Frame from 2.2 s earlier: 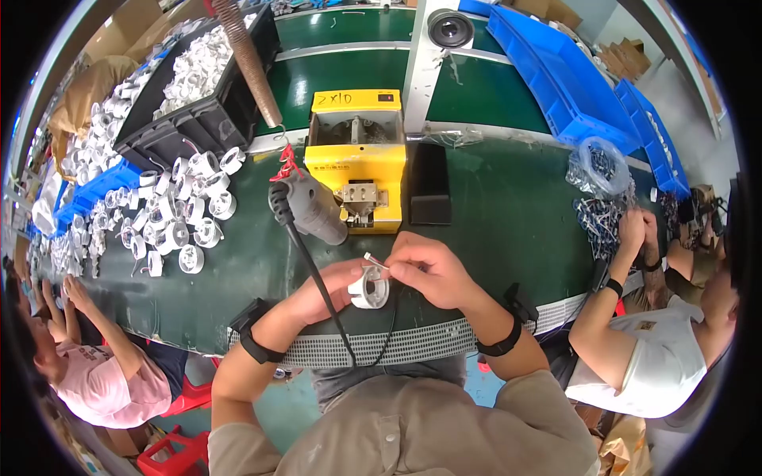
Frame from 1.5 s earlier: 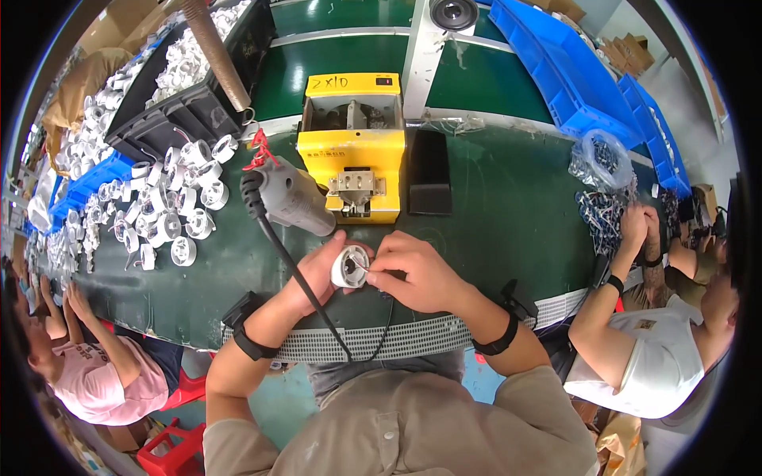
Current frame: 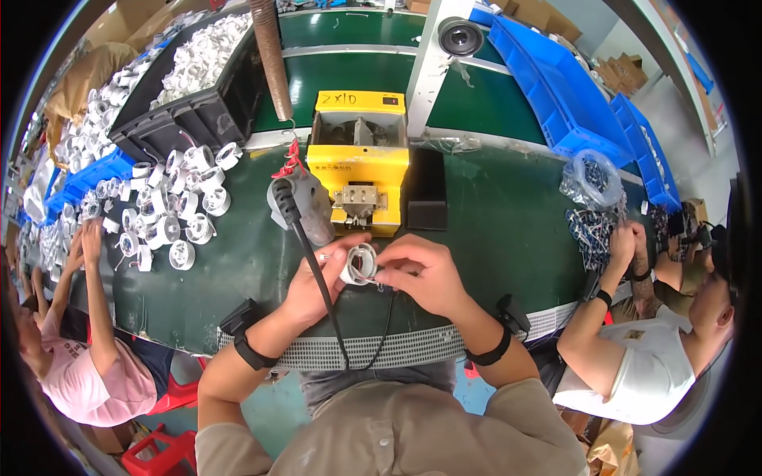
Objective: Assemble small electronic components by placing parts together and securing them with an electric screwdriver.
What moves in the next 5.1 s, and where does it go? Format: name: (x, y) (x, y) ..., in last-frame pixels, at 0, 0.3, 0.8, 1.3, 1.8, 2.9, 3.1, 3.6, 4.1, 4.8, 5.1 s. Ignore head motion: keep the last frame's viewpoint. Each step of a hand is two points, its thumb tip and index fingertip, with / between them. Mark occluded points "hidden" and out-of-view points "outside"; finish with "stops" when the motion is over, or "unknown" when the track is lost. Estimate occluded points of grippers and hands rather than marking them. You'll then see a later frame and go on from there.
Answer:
gray electric screwdriver: (304, 205) (304, 205) (304, 205) (304, 205) (304, 205) (391, 170) (383, 170) (384, 225) (371, 224) (296, 209) (296, 209)
white round housing with wires: (358, 264) (355, 260) (363, 269) (366, 270) (365, 271) (365, 261) (366, 260) (364, 256) (362, 258) (323, 264) (214, 221)
left hand: (345, 250)/(366, 236) (335, 248)/(360, 235) (352, 259)/(370, 234) (352, 259)/(364, 222) (366, 268)/(373, 250) (367, 258)/(373, 244) (368, 257)/(377, 244) (365, 253)/(374, 240) (364, 253)/(373, 243) (319, 256)/(328, 243) (204, 209)/(175, 195)
right hand: (384, 273)/(382, 260) (384, 285)/(380, 267) (375, 277)/(375, 261) (372, 275)/(383, 239) (344, 237)/(363, 186) (390, 162)/(417, 121) (383, 166)/(403, 131) (391, 219)/(403, 176) (379, 224)/(391, 183) (421, 233)/(414, 192) (525, 180)/(555, 176)

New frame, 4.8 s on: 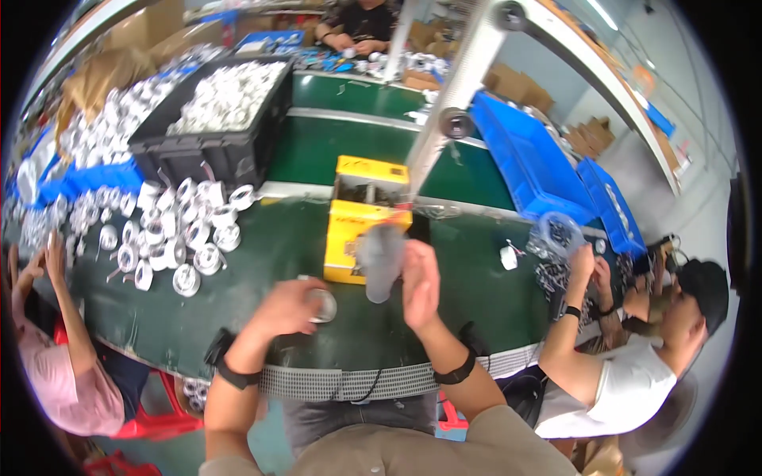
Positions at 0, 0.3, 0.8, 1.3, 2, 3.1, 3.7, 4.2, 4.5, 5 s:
gray electric screwdriver: (381, 258) (381, 258) (381, 258) (381, 258) (381, 258) (381, 258) (381, 258) (381, 258) (381, 258) (395, 241)
white round housing with wires: (320, 306) (218, 255) stops
white round housing with wires: (508, 257) (504, 248) (433, 284) (367, 313) (366, 307) (367, 298) (373, 306) (375, 303) (371, 305) (361, 303)
left hand: (316, 298)/(323, 288) (210, 242)/(181, 222) (338, 337)/(351, 330) (359, 290)/(374, 302) (352, 282)/(373, 291) (350, 283)/(358, 267) (360, 292)/(377, 274) (373, 300)/(376, 271) (375, 304)/(379, 282) (368, 298)/(375, 290)
right hand: (416, 275)/(408, 245) (494, 239)/(520, 234) (414, 281)/(432, 266) (386, 292)/(380, 286) (383, 307)/(384, 307) (392, 301)/(395, 290) (380, 309)/(379, 298) (376, 304)/(383, 281) (379, 294)/(381, 284) (355, 255)/(398, 207)

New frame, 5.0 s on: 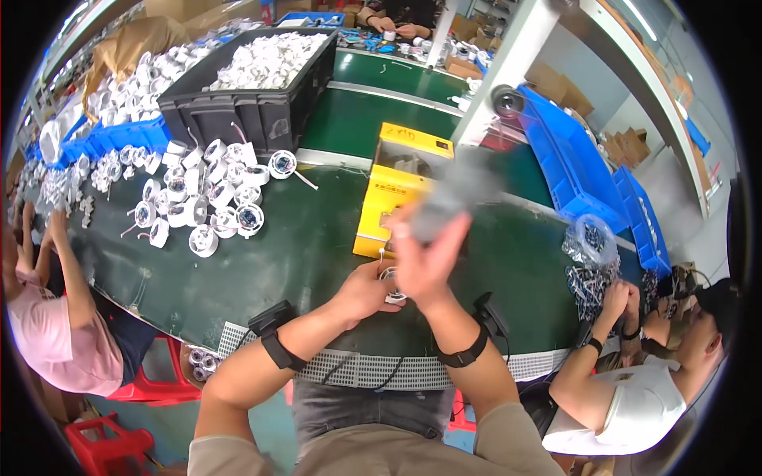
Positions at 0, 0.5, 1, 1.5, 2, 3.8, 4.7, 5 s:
gray electric screwdriver: (450, 200) (463, 179) (451, 178) (453, 232) (440, 232) (372, 199) stops
white round housing with wires: (392, 284) (395, 281) (396, 280) (395, 276) (395, 278) hidden (235, 181) (235, 181)
white round housing with wires: hidden hidden (504, 250) (504, 250) (504, 250) (449, 291) (434, 280) (436, 287)
left hand: (399, 280)/(407, 272) (396, 275)/(403, 271) (398, 274)/(404, 270) (397, 269)/(403, 268) (396, 270)/(403, 269) (383, 281)/(384, 251) (387, 261)/(399, 243) (387, 262)/(402, 252)
right hand: (395, 225)/(446, 178) (445, 193)/(462, 161) (441, 190)/(458, 161) (445, 242)/(460, 202) (439, 241)/(451, 202) (390, 302)/(407, 268) (413, 274)/(417, 270) (410, 280)/(416, 271)

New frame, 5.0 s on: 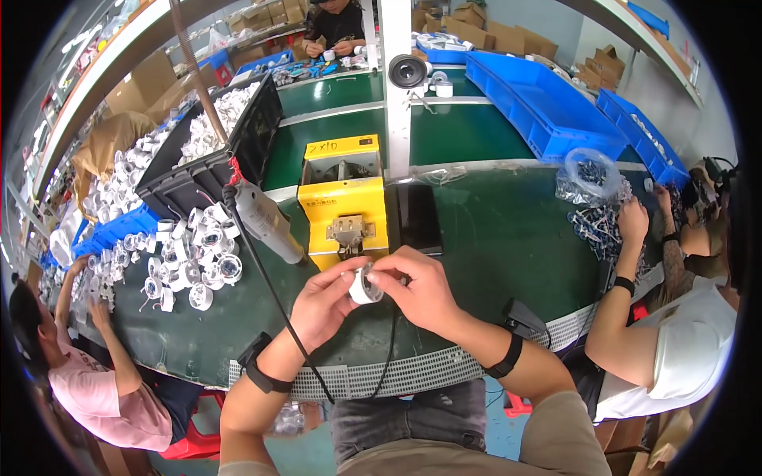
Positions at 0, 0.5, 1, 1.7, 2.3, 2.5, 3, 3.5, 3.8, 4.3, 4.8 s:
gray electric screwdriver: (267, 221) (267, 221) (267, 221) (267, 221) (353, 172) (376, 158) (353, 172) (351, 202) (348, 222) (347, 224) (335, 221)
white round housing with wires: (366, 284) (355, 280) (356, 285) (358, 290) (353, 299) (357, 286) (360, 286) (360, 285) (359, 284) (362, 283) (365, 281)
left hand: (347, 271)/(364, 258) (339, 276)/(352, 251) (349, 280)/(363, 248) (368, 287)/(370, 263) (361, 280)/(373, 273) stops
right hand: (373, 283)/(378, 273) (384, 280)/(373, 268) (374, 285)/(374, 267) (364, 266)/(367, 243) (328, 206)/(347, 167) (375, 165)/(380, 143) (363, 175)/(367, 156) (368, 206)/(369, 182) (367, 223)/(366, 200) (367, 221)/(366, 200) (355, 230)/(352, 207)

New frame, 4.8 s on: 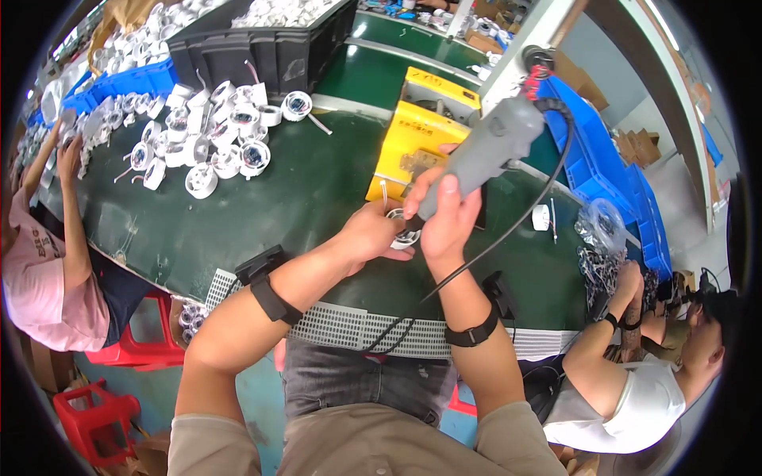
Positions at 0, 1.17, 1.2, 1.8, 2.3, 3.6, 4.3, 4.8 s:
gray electric screwdriver: (482, 155) (432, 135) (432, 135) (432, 135) (432, 135) (432, 135) (432, 135) (530, 132)
white round housing with wires: (402, 228) hidden hidden (301, 130) stops
white round housing with wires: (541, 217) (486, 251) (483, 250) (454, 236) (454, 238) (474, 241) (424, 248) (402, 234)
left hand: (404, 220)/(409, 218) (409, 215)/(421, 221) (409, 214)/(419, 218) (402, 196)/(422, 207) (412, 209)/(429, 208) (415, 232)/(432, 190) (412, 236)/(422, 225) (405, 229)/(411, 223)
right hand: (451, 173)/(442, 149) (417, 250)/(427, 209) (421, 242)/(431, 205) (442, 239)/(442, 248) (430, 239)/(433, 236) (427, 240)/(442, 212) (392, 195)/(427, 141) (489, 130)/(504, 108)

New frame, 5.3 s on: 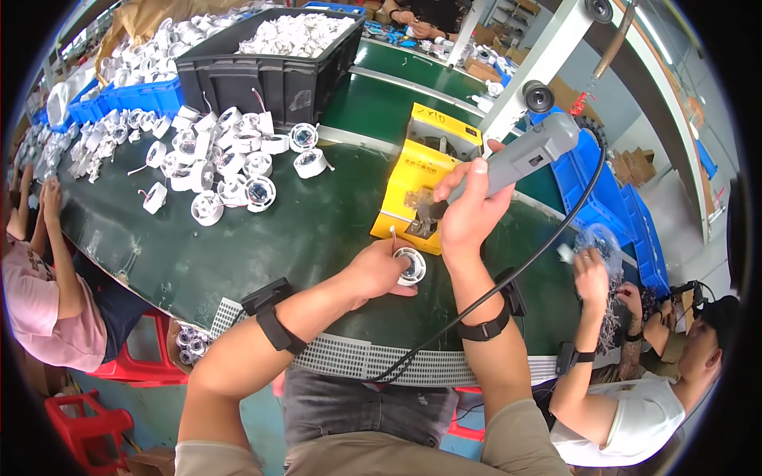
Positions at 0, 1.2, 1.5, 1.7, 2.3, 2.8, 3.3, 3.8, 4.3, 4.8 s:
gray electric screwdriver: (517, 161) (506, 211) (497, 207) (504, 214) (444, 182) stops
white round housing with wires: hidden (530, 240) (530, 240) (530, 240) (517, 229) (439, 285) (427, 268) (426, 274) (434, 269) (445, 259)
left hand: (409, 259)/(415, 255) (405, 255)/(415, 254) (404, 252)/(413, 253) (410, 252)/(416, 250) (320, 176)/(309, 175) (426, 280)/(435, 254) (417, 288)/(429, 249) (414, 238)/(433, 250) (415, 238)/(430, 240) (396, 232)/(412, 223)
right hand: (478, 160)/(487, 141) (465, 211)/(472, 188) (455, 210)/(461, 189) (453, 219)/(457, 195) (510, 226)/(532, 222) (412, 298)/(440, 253) (435, 276)/(424, 269) (439, 291)/(443, 292) (443, 274)/(446, 284) (452, 276)/(463, 259)

